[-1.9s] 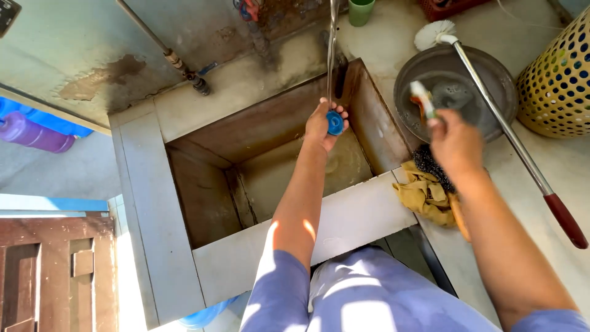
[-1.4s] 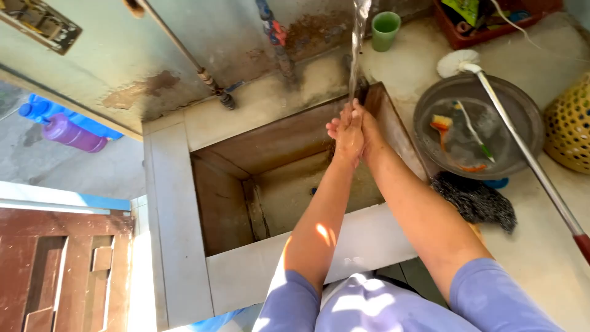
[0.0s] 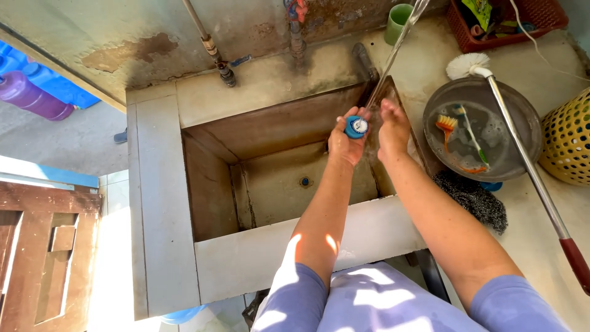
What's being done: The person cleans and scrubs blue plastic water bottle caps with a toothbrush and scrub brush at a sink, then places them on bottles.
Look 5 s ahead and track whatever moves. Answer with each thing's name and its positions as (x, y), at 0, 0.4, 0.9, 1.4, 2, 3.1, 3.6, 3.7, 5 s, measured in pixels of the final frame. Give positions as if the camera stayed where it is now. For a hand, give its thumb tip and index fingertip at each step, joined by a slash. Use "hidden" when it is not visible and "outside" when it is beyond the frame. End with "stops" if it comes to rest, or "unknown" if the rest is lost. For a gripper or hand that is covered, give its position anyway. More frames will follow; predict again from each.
blue bottle cap with white insert: (356, 126) (341, 127) (338, 133) (349, 133) (355, 133) (347, 129) (351, 133) (349, 131) (340, 141)
left hand: (338, 117)/(355, 109) (327, 119)/(338, 108) (323, 124)/(331, 113) (338, 126)/(345, 115) (338, 117)/(362, 112) (324, 115)/(353, 108) (344, 118)/(352, 107) (339, 117)/(346, 107) (330, 138)/(340, 136)
right hand: (387, 105)/(384, 98) (368, 117)/(356, 119) (345, 132)/(350, 130) (358, 114)/(359, 126) (364, 122)/(356, 122) (362, 140)/(356, 142) (358, 116)/(346, 118) (358, 115)/(345, 117) (345, 126)/(340, 127)

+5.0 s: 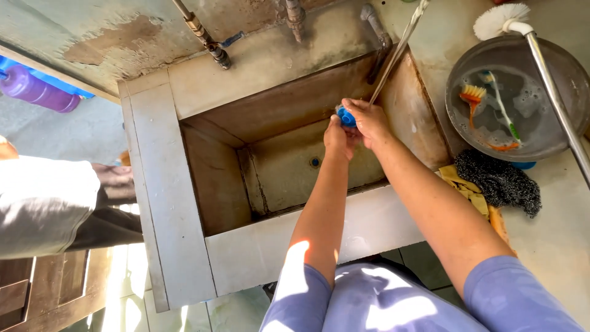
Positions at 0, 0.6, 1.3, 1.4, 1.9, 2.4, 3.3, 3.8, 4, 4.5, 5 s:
blue bottle cap with white insert: (346, 116) (352, 112) (359, 107) (354, 115) (337, 118) (345, 112) (361, 103) (357, 97) (358, 100) (356, 110) (351, 118)
left hand: (334, 114)/(345, 110) (356, 97)/(360, 91) (372, 108)/(361, 105) (362, 113)/(352, 110) (346, 120)/(338, 116) (376, 97)/(372, 95) (340, 98)/(349, 97) (331, 96)/(341, 93) (333, 93)/(342, 90) (340, 103)/(353, 94) (334, 105)/(357, 100)
right hand: (350, 100)/(344, 102) (374, 72)/(366, 85) (369, 160)/(369, 139) (376, 208)/(378, 153) (275, 205)/(294, 154) (387, 90)/(370, 93) (360, 82)/(356, 88) (360, 70)/(341, 87) (363, 76)/(343, 84) (362, 100)/(359, 93) (360, 109)/(354, 106)

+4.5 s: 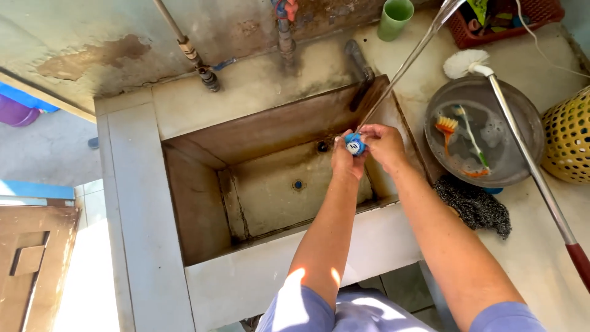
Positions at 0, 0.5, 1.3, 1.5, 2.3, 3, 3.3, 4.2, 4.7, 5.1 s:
blue bottle cap with white insert: (354, 145) (350, 153) (359, 150) hidden hidden (476, 277) outside outside outside hidden
left hand: (339, 137)/(351, 129) (333, 138)/(355, 135) (343, 134)/(355, 140) (349, 138)/(347, 142) (310, 189)/(302, 185) (496, 257)/(492, 255) outside outside unknown
right hand: (362, 137)/(359, 130) (360, 146)/(354, 142) (363, 143)/(356, 142) (352, 143)/(342, 145) (317, 197)/(314, 189) (475, 305)/(519, 304) outside outside unknown

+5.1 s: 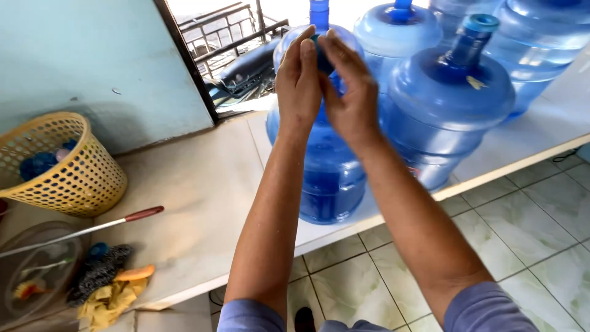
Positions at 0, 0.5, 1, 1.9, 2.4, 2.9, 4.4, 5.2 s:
blue bottle cap with white insert: (322, 53) (338, 15) (322, 8) (316, 19) outside hidden hidden hidden
blue bottle cap: (99, 250) (99, 250) (99, 250) (99, 250) (99, 250) (99, 250) hidden (37, 305)
left hand: (303, 41)/(311, 29) (310, 15)/(311, 6) outside/(312, 9) (310, 2)/(308, 15) (326, 8)/(317, 13) (288, 107)/(281, 101) (108, 253)/(108, 252) (17, 313)/(10, 308)
right hand: (319, 72)/(325, 35) outside/(339, 2) outside/(330, 1) (318, 7)/(315, 17) (334, 3)/(341, 4) (312, 110)/(297, 106) (116, 246)/(118, 251) (31, 278)/(23, 275)

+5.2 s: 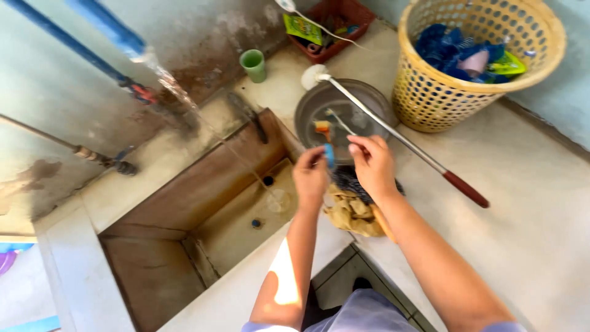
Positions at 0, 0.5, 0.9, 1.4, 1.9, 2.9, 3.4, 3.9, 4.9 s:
blue bottle cap: (329, 155) (255, 150) (252, 179) (211, 200) (211, 193) (196, 182) (210, 172) (268, 145) (214, 190)
orange scrub brush: (324, 131) (332, 105) (233, 167) (202, 192) (197, 185) (196, 176) (218, 177) (297, 135) (205, 199)
left hand: (323, 157)/(324, 149) (254, 150)/(254, 143) (236, 168)/(253, 163) (195, 195)/(214, 180) (198, 179)/(216, 166) (183, 168)/(205, 152) (194, 167)/(215, 150) (249, 138)/(275, 127) (209, 173)/(224, 184)
right hand: (355, 146)/(355, 137) (337, 122)/(341, 115) (239, 174)/(246, 174) (209, 200)/(219, 197) (209, 191)/(220, 188) (201, 180)/(212, 178) (222, 181)/(234, 179) (301, 142)/(312, 143) (213, 202)/(222, 197)

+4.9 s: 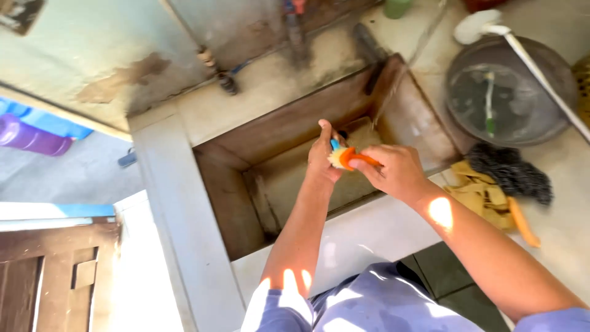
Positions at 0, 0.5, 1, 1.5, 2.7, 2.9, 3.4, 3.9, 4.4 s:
blue bottle cap: (336, 146) (324, 142) (314, 138) (318, 131) (329, 145) (331, 147) (300, 148) (307, 147) (313, 146)
orange scrub brush: (349, 159) (309, 142) (327, 150) (353, 158) (396, 151) (360, 168) (334, 163) (304, 161) (326, 161)
left hand: (325, 123)/(337, 140) (312, 138)/(330, 137) (292, 124)/(313, 130) (289, 115)/(312, 123) (358, 119)/(375, 136) (297, 120)/(320, 137) (254, 130)/(289, 142) (293, 121)/(315, 146) (310, 123)/(314, 139)
right hand: (353, 163)/(362, 159) (314, 147)/(325, 147) (331, 154)/(343, 155) (354, 159)/(368, 158) (403, 154)/(409, 148) (365, 173)/(370, 168) (338, 167)/(343, 162) (312, 168)/(313, 162) (334, 168)/(336, 163)

